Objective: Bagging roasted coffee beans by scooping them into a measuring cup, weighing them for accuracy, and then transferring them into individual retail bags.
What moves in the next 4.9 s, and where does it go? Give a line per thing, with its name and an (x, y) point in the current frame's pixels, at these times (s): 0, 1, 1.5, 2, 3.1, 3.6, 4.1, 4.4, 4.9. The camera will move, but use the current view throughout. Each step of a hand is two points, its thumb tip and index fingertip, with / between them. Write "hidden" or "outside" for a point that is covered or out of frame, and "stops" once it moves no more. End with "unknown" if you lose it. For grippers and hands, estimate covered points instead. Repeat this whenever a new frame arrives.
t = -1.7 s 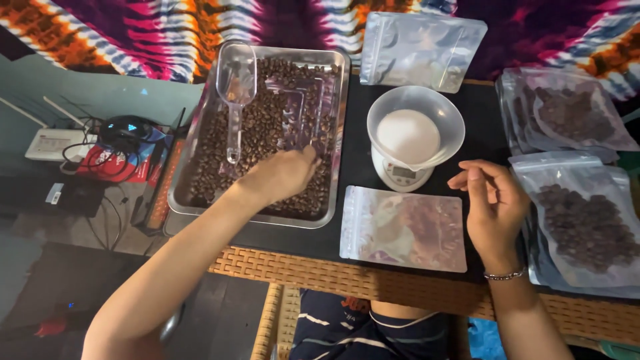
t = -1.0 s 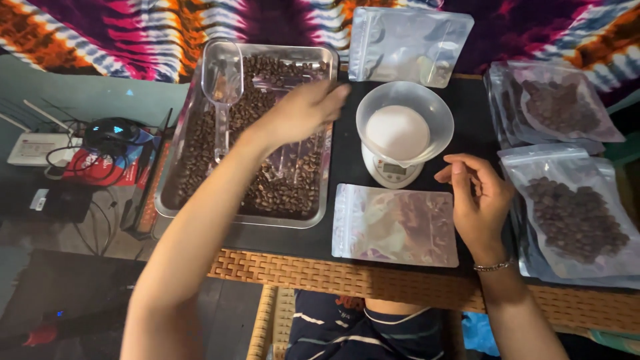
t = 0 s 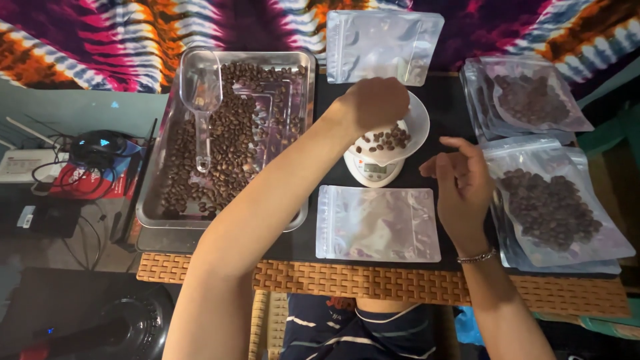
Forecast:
left hand: (400, 118)/(393, 116) (324, 146)/(321, 134) (326, 85)/(321, 79) (363, 99)/(357, 111) (276, 89)/(277, 65) (292, 146)/(292, 139) (277, 216)/(287, 181) (282, 204)/(288, 194) (277, 189)/(284, 184)
right hand: (444, 155)/(445, 138) (455, 156)/(451, 148) (449, 159)/(443, 152) (453, 157)/(445, 152) (446, 158)/(443, 152) (442, 160)/(438, 155) stops

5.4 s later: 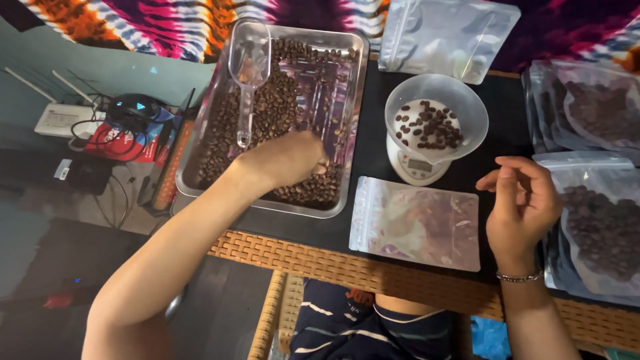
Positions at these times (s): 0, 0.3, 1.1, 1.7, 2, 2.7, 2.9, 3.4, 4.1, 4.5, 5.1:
clear plastic scoop: (249, 74) (249, 74) (249, 74) (249, 74) (249, 74) (249, 74) (249, 74) (250, 64) (253, 80) (319, 96) (356, 99)
left hand: (323, 171)/(305, 183) (324, 133)/(316, 149) (425, 110)/(426, 117) (436, 116)/(436, 109) (433, 122)/(429, 114) (408, 97)/(410, 83) (354, 102)/(353, 88) (269, 103)/(257, 73) (250, 105)/(238, 111) (321, 159)/(305, 148) (280, 198)/(229, 126)
right hand: (507, 166)/(500, 160) (506, 167)/(500, 161) (514, 166)/(503, 161) (514, 164)/(503, 160) (514, 164)/(503, 160) (513, 167)/(503, 161) (502, 169)/(495, 163) (492, 168)/(486, 164) (416, 178)/(408, 172) (316, 128)/(322, 116) (372, 141)/(366, 122)

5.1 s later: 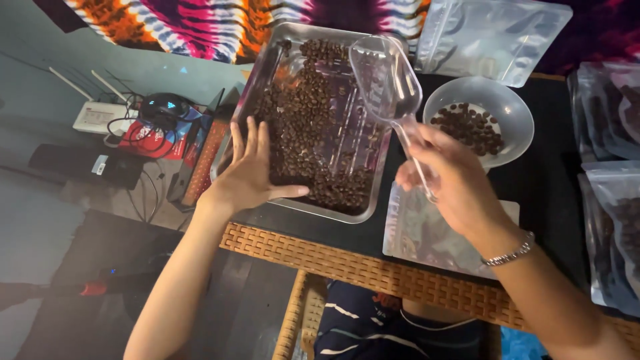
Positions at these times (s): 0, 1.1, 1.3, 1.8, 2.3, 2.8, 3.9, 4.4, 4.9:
clear plastic scoop: (392, 102) (409, 114) (417, 120) (460, 119) (559, 94) (579, 98) (570, 101) (584, 104) (600, 104)
left hand: (313, 199)/(263, 127) (315, 174)/(303, 92) (297, 193)/(281, 119) (373, 167)/(343, 97) (368, 94)/(349, 58) (360, 136)/(366, 112) (362, 124)/(367, 115) (482, 119)/(476, 124) (488, 111)/(494, 111)
right hand: (412, 146)/(404, 126) (436, 162)/(419, 137) (449, 166)/(430, 142) (491, 173)/(472, 144) (562, 151)/(543, 127) (574, 151)/(559, 135) (563, 159)/(549, 139) (573, 155)/(563, 141) (581, 151)/(574, 142)

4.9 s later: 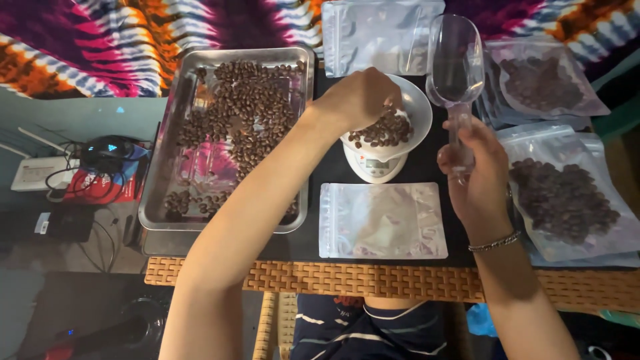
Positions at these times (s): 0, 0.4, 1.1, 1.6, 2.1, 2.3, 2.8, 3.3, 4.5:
left hand: (391, 103)/(398, 101) (309, 99)/(314, 66) (280, 161)/(286, 140) (277, 139)/(279, 133) (270, 137)/(273, 133) (272, 137)/(278, 136) (283, 119)/(291, 115) (392, 121)/(394, 111) (374, 104)/(374, 93)

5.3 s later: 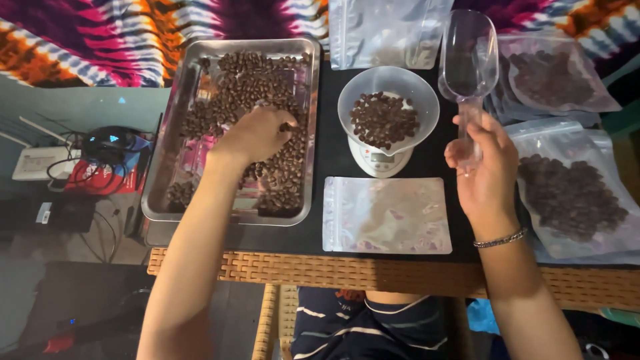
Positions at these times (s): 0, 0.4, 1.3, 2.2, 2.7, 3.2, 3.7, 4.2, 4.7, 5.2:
left hand: (290, 134)/(293, 125) (291, 180)/(301, 134) (279, 139)/(273, 153) (379, 97)/(408, 108) (396, 119)/(396, 107) (294, 106)/(296, 81) (294, 156)/(301, 138) (290, 166)/(299, 156) (280, 155)/(289, 152) (384, 104)/(387, 115)
right hand: (471, 124)/(467, 108) (467, 126)/(458, 114) (467, 127)/(460, 113) (469, 126)/(463, 112) (471, 123)/(468, 112) (470, 126)/(462, 115) (468, 129)/(459, 116) (465, 130)/(456, 122) (464, 129)/(455, 119) (468, 129)/(461, 117)

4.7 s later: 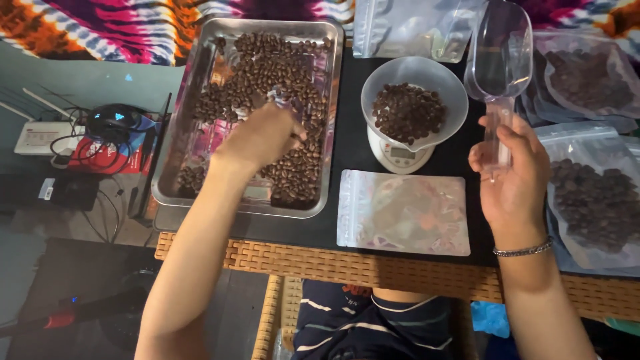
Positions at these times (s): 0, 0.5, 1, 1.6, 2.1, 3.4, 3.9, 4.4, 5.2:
left hand: (299, 144)/(308, 142) (413, 97)/(414, 109) (432, 112)/(421, 101) (384, 84)/(384, 79) (309, 115)/(300, 93) (314, 150)/(319, 136) (349, 115)/(351, 111) (405, 87)/(425, 101) (410, 84)/(430, 85)
right hand: (499, 128)/(489, 118) (502, 129)/(494, 116) (503, 127)/(499, 110) (506, 126)/(501, 108) (501, 126)/(497, 107) (497, 128)/(488, 114) (498, 129)/(491, 115) (501, 127)/(495, 111) (502, 127)/(493, 108)

